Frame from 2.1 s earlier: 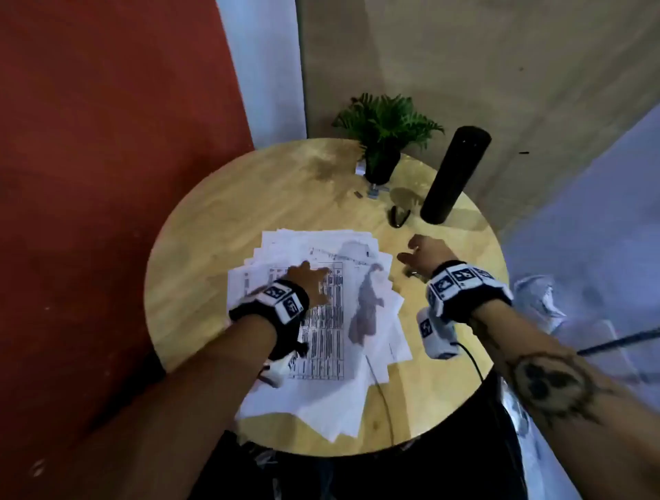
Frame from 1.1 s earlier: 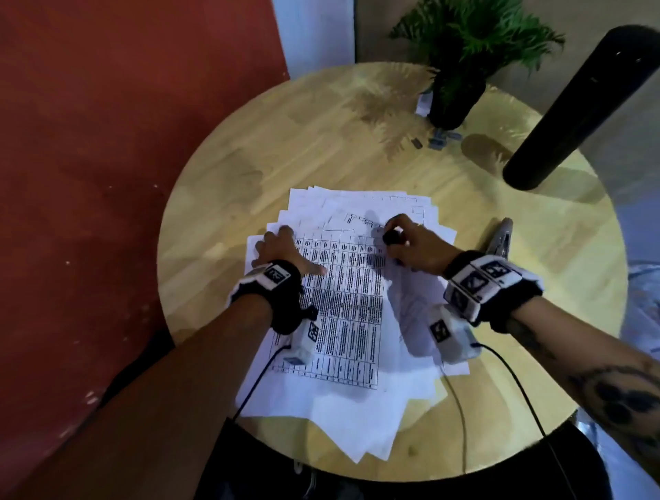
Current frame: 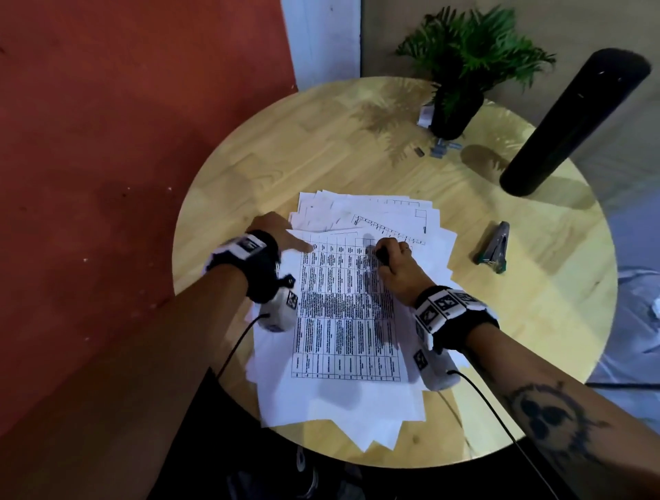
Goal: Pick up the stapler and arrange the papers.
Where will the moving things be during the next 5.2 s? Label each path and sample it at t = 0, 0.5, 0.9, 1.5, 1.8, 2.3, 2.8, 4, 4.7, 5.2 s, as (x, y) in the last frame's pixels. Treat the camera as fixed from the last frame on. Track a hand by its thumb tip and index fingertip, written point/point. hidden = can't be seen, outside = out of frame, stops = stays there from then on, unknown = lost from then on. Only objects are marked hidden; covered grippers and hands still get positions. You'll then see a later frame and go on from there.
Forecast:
small black stapler: (382, 255) (427, 242) (526, 152) outside outside (444, 0) (377, 16) (403, 36) outside outside
sheets with bold printed table: (344, 311) (330, 281) (343, 219) hidden hidden hidden hidden hidden hidden hidden
left hand: (312, 248)/(285, 233) (312, 207)/(295, 186) (279, 73)/(265, 34) outside outside outside outside (336, 36)/outside outside outside
right hand: (379, 267)/(375, 253) (419, 222)/(436, 220) (500, 138)/(515, 127) unknown

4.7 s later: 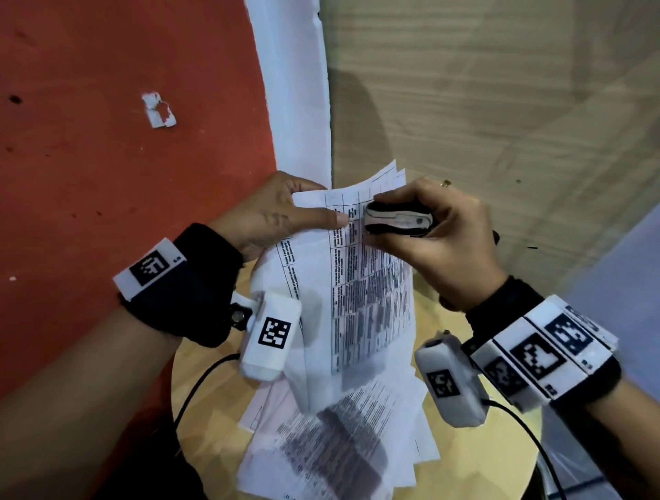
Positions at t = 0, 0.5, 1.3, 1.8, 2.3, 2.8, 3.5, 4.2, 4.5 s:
small black stapler: (398, 220) (396, 226) (393, 233) (383, 225) (386, 229) (393, 232) (404, 234) (402, 241) (409, 233)
sheets with bold printed table: (351, 289) (331, 281) (347, 281) (350, 307) (343, 304) (355, 320) (350, 307) (356, 324) (354, 318)
left hand: (354, 230)/(353, 219) (349, 226)/(336, 215) (350, 225)/(323, 224) (371, 221)/(349, 223) (364, 230)/(357, 228) (372, 233)/(372, 227) (384, 223)/(373, 221) (381, 241)/(370, 235) (385, 230)/(378, 222)
right hand: (365, 231)/(374, 201) (373, 250)/(369, 210) (370, 273)/(362, 227) (372, 236)/(365, 201) (374, 232)/(369, 206) (382, 233)/(374, 207) (382, 241)/(385, 210) (389, 239)/(389, 222) (384, 237)/(388, 216)

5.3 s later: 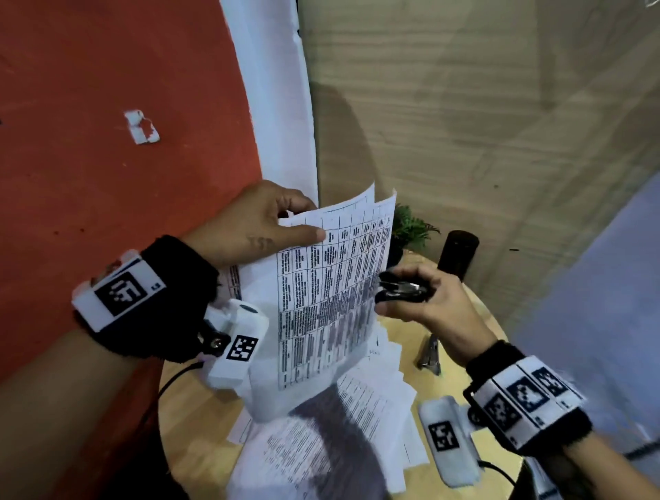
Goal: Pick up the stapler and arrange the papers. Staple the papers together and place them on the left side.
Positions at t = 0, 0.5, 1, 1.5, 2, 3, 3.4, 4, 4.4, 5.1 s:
small black stapler: (404, 290) (404, 252) (367, 263) (385, 403) (429, 418) (409, 418) (407, 418) (414, 417) (434, 345) (453, 318)
sheets with bold printed table: (322, 304) (310, 277) (289, 285) (289, 377) (337, 386) (227, 401) stops
sheets with faint printed table: (320, 438) (320, 438) (320, 438) (334, 489) (402, 461) (378, 417) (378, 417) (383, 410) (376, 348) (370, 313)
fanned pile of white papers: (409, 433) (409, 433) (409, 433) (364, 372) (407, 368) (394, 336) (394, 336) (394, 336) hidden hidden
left hand: (337, 237)/(327, 237) (283, 209)/(282, 155) (260, 285)/(252, 264) (257, 392)/(241, 392) (317, 397)/(296, 396) (320, 367)/(319, 357) (369, 385)/(345, 372) (365, 383)/(351, 372) (340, 340)/(340, 322) (338, 248)/(318, 196)
right hand: (376, 311)/(385, 280) (410, 287)/(386, 241) (346, 277)/(355, 257) (370, 394)/(378, 408) (412, 413)/(423, 414) (394, 418)/(405, 419) (391, 418)/(405, 417) (395, 409)/(401, 421) (447, 353)/(431, 333) (483, 338)/(445, 296)

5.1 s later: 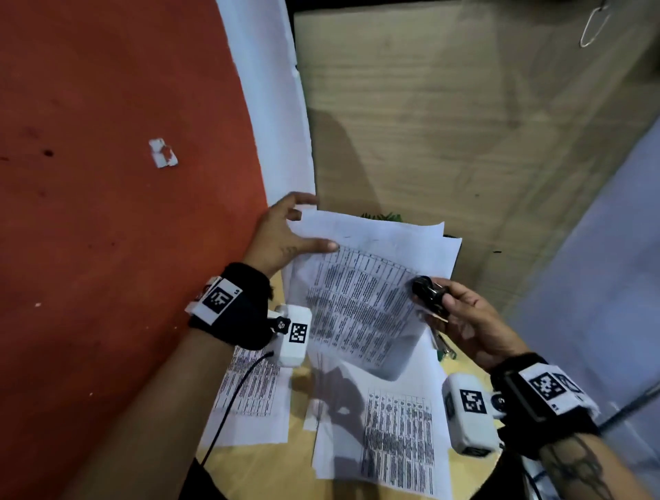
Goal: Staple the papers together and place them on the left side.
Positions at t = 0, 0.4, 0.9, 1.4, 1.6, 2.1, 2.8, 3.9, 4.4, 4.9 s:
small black stapler: (430, 296) (442, 276) (472, 267) (365, 251) (369, 251) (375, 248) (366, 243) (373, 241) (368, 245) (376, 245)
sheets with faint printed table: (366, 294) (365, 290) (357, 288) (339, 300) (347, 307) (343, 307) (342, 299) (354, 318) (350, 324) (344, 328)
left hand: (339, 247)/(322, 206) (329, 241)/(330, 226) (346, 230)/(334, 227) (344, 239)/(345, 226) (344, 240)/(350, 220) (357, 239)/(363, 225) (364, 225)/(355, 219) (351, 234)/(357, 219) (349, 238)/(353, 224) (352, 244)/(358, 223)
right hand: (450, 307)/(425, 282) (459, 295)/(439, 264) (441, 265)/(477, 250) (346, 269)/(351, 232) (345, 268)/(356, 229) (364, 265)/(357, 228) (365, 254)/(358, 235) (366, 250)/(359, 223) (361, 250)/(357, 231) (358, 251)/(358, 231)

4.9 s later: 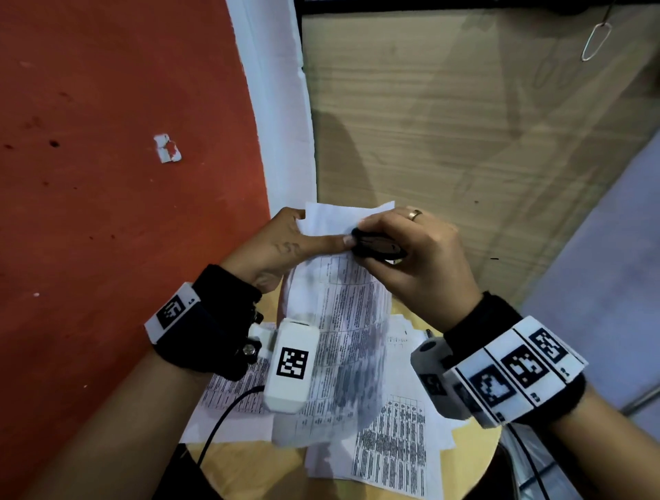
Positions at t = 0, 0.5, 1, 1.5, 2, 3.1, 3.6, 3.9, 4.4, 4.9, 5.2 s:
small black stapler: (377, 245) (394, 235) (414, 244) (387, 253) (388, 244) (381, 239) (366, 242) (361, 243) (365, 240) (389, 240) (389, 228)
sheets with faint printed table: (343, 325) (368, 310) (343, 279) (333, 274) (337, 284) (359, 339) (356, 348) (352, 348) (354, 341) (349, 301) (348, 302)
left hand: (354, 243)/(360, 224) (359, 228)/(366, 218) (351, 218)/(334, 234) (345, 230)/(337, 232) (339, 221)/(335, 200) (362, 243)/(364, 240) (352, 245)/(359, 234) (347, 246)/(355, 231) (343, 237)/(353, 227) (339, 231)/(347, 227) (346, 228)/(351, 229)
right hand: (359, 251)/(360, 231) (363, 242)/(374, 215) (384, 250)/(398, 229) (369, 287)/(362, 245) (363, 279)/(363, 236) (369, 244)/(366, 222) (361, 244)/(355, 228) (357, 246)/(352, 228) (350, 241)/(355, 227) (380, 193)/(380, 218) (350, 231)/(379, 217)

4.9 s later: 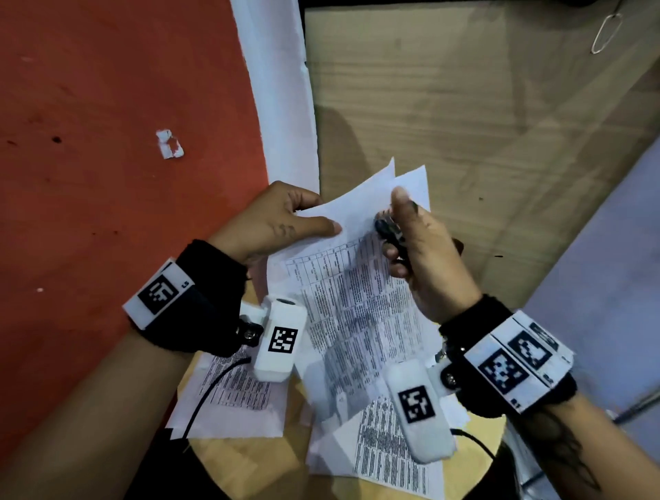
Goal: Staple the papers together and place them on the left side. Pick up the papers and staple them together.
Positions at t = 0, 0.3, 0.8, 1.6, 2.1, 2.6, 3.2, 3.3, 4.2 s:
small black stapler: (392, 237) (392, 225) (366, 219) (386, 216) (395, 298) (408, 235) (387, 264) (370, 275) hidden
sheets with faint printed table: (351, 299) (349, 299) (338, 292) (346, 293) (308, 279) (307, 260) (301, 285) (287, 299) (245, 349)
left hand: (341, 228)/(349, 223) (348, 224)/(353, 225) (347, 213)/(334, 241) (349, 217)/(342, 229) (309, 211)/(291, 224) (250, 200)/(243, 157) (264, 275)/(260, 268) (251, 290)/(247, 277) (303, 341)/(294, 331)
right hand: (383, 189)/(383, 215) (353, 227)/(382, 214) (342, 225)/(359, 196) (360, 224)/(372, 199) (398, 308)/(391, 293) (371, 244)/(393, 229) (358, 273)/(376, 268) (341, 283)/(357, 279) (384, 420)/(390, 414)

